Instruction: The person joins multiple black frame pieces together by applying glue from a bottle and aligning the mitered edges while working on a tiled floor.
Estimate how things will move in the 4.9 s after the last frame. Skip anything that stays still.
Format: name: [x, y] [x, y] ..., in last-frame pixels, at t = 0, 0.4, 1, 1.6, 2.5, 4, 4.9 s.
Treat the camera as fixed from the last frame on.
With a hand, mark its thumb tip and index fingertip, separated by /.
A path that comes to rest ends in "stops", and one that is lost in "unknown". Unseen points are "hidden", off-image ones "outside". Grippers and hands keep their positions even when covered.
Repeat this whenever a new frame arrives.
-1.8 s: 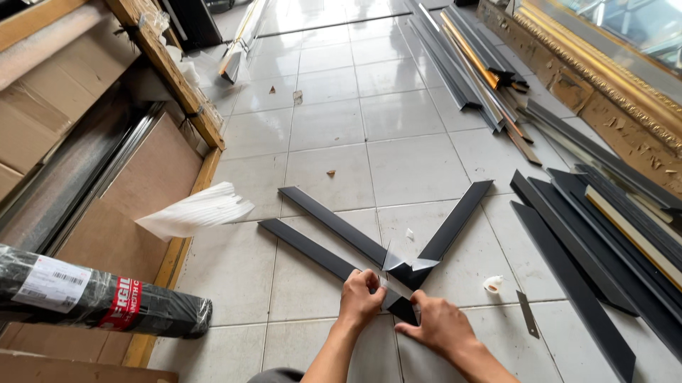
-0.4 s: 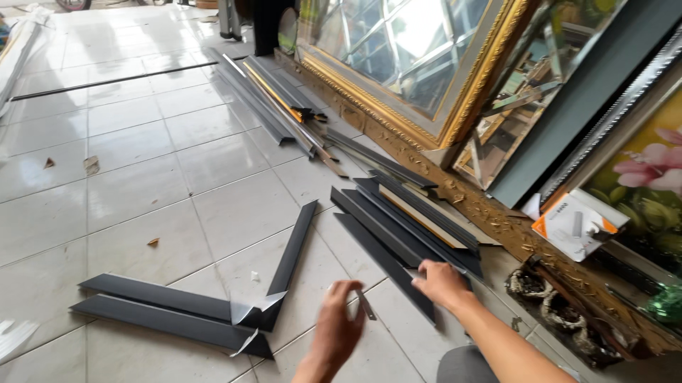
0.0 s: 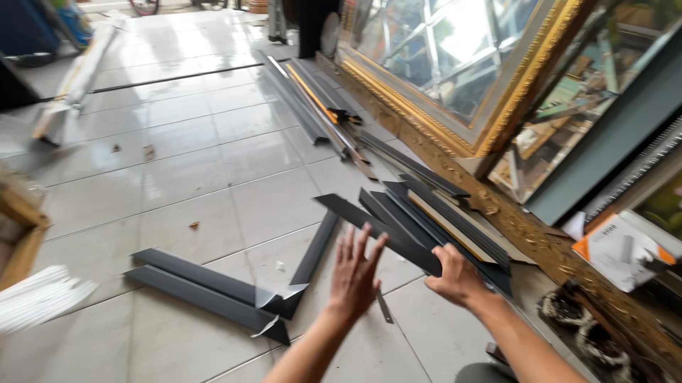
black mitered frame piece: [208, 300] [208, 300] [208, 300] [208, 300] [218, 318] [216, 316] [223, 316]
black mitered frame piece: [382, 234] [305, 260] [329, 271] [327, 272] [329, 268] [335, 268] [328, 265]
left hand: [377, 281]/[385, 237] [314, 281]/[297, 280] [297, 323]/[295, 293] [283, 311]/[277, 279] [297, 334]/[290, 327] [271, 322]/[287, 308] [306, 337]/[296, 329]
right hand: [429, 279]/[435, 261] [323, 264]/[326, 244] [315, 301]/[336, 294] [319, 307]/[338, 294] [327, 332]/[338, 309] [327, 320]/[345, 316] [319, 319]/[327, 338]

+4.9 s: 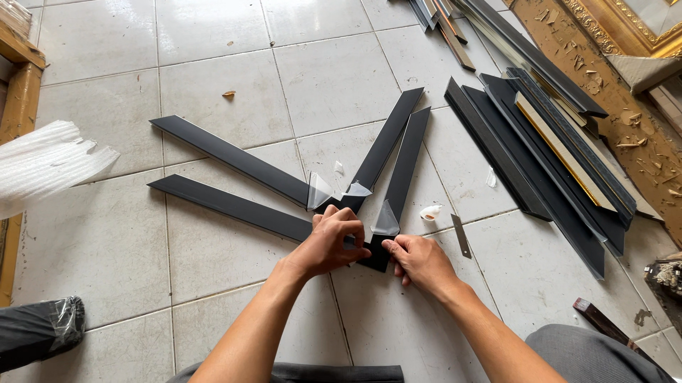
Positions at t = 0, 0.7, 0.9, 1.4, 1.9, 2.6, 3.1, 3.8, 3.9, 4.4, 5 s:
left hand: [366, 258]/[356, 248] [359, 270]/[358, 241] [358, 270]/[359, 245] [360, 270]/[362, 247] [362, 272]/[365, 245] [364, 269]/[366, 246] [365, 269]/[366, 245] [364, 267]/[359, 246] [363, 267]/[360, 246] [365, 269]/[369, 245] [367, 267]/[368, 245]
right hand: [385, 242]/[391, 264] [371, 264]/[394, 272] [392, 269]/[393, 269] [390, 248]/[392, 268] stops

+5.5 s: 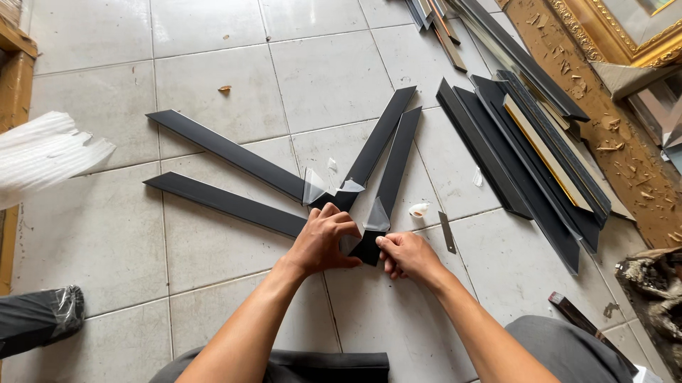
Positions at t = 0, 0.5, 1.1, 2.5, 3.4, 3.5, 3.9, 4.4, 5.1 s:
small white glue bottle: [418, 211] [418, 211] [418, 211] [418, 211] [418, 211] [418, 211] [418, 211] [415, 238] [394, 279]
left hand: [356, 264]/[356, 240] [357, 262]/[357, 242] [359, 268]/[382, 234] [358, 266]/[378, 246] stops
right hand: [378, 240]/[380, 258] [378, 240]/[380, 259] [377, 250]/[380, 266] [377, 256]/[373, 269] [366, 254]/[373, 267] [374, 261]/[374, 271] [418, 228]/[434, 226] [401, 245]/[402, 236] [392, 287]/[396, 282]

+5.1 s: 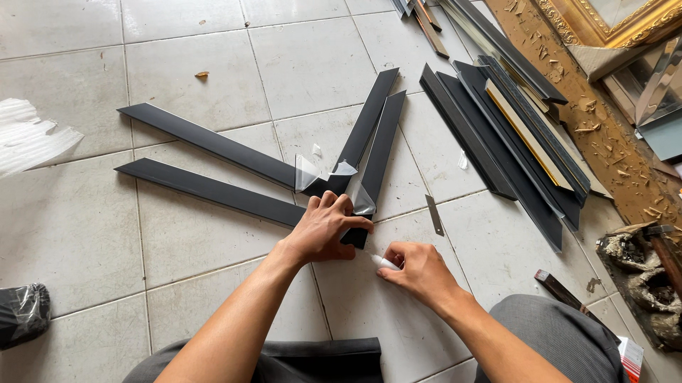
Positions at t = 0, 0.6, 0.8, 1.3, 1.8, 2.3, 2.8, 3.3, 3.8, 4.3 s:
small white glue bottle: [385, 263] [383, 263] [383, 262] [383, 262] [387, 261] [410, 213] [409, 195] [409, 195] [418, 191] [417, 202]
left hand: [348, 251]/[368, 230] [349, 252]/[367, 229] [349, 252]/[367, 229] [349, 252]/[367, 229] [347, 252]/[368, 230] [348, 253]/[368, 230] [351, 252]/[371, 229] [346, 253]/[365, 232] [353, 250]/[365, 237] [368, 250]/[363, 252]
right hand: [382, 271]/[387, 266] [380, 271]/[384, 266] [378, 269]/[385, 266] [377, 266]/[385, 267] [382, 265]/[387, 265] [409, 225]/[421, 205] [374, 265]/[379, 261] [419, 195]/[424, 222] [413, 193]/[422, 191] [409, 209]/[423, 201]

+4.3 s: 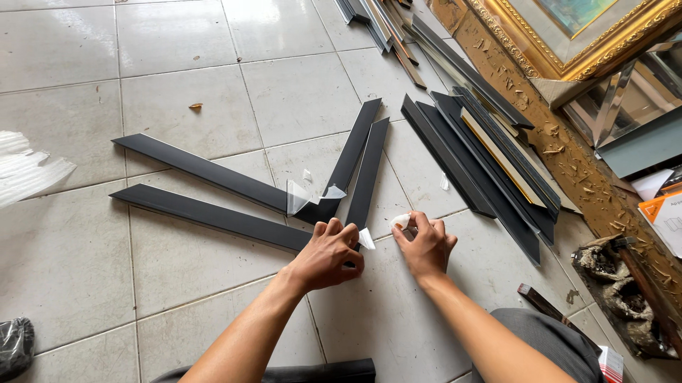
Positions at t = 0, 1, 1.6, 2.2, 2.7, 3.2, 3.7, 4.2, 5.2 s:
black mitered frame piece: [232, 221] [236, 223] [235, 221] [236, 212] [237, 84] [315, 95] [301, 92] [302, 93] [322, 97]
black mitered frame piece: [365, 184] [366, 184] [366, 183] [365, 175] [494, 169] [436, 293] [406, 291] [397, 291] [397, 293]
left hand: [357, 270]/[352, 273] [299, 235]/[298, 237] [333, 266]/[326, 239] [308, 230]/[296, 233] [322, 199]/[312, 172] [318, 224]/[307, 167] [331, 215]/[343, 191] [338, 214]/[339, 200] [324, 244]/[357, 205]
right hand: [394, 230]/[407, 221] [375, 237]/[364, 260] [368, 233]/[361, 241] [359, 218]/[362, 220] [365, 230]/[363, 217] [344, 239]/[358, 211] [345, 240]/[362, 208] [343, 244]/[354, 216] [347, 240]/[363, 213]

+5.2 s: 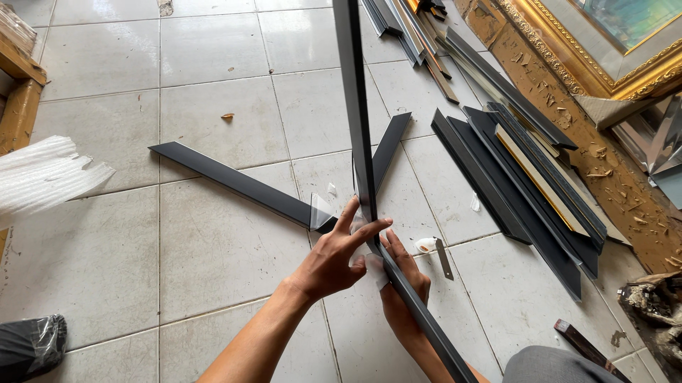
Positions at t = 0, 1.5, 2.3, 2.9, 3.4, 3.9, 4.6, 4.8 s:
black mitered frame piece: [356, 112] [356, 116] [351, 109] [378, 123] [372, 121] stops
black mitered frame piece: [424, 319] [415, 322] [407, 316] [405, 324] stops
small white glue bottle: [425, 246] [425, 246] [425, 245] [402, 256] [398, 256] stops
left hand: [349, 260]/[386, 224] [368, 259]/[377, 227] [358, 257]/[378, 224] stops
right hand: [374, 259]/[391, 231] [366, 269]/[383, 240] [418, 247]/[423, 235] [395, 264]/[397, 269] [386, 259]/[387, 263] stops

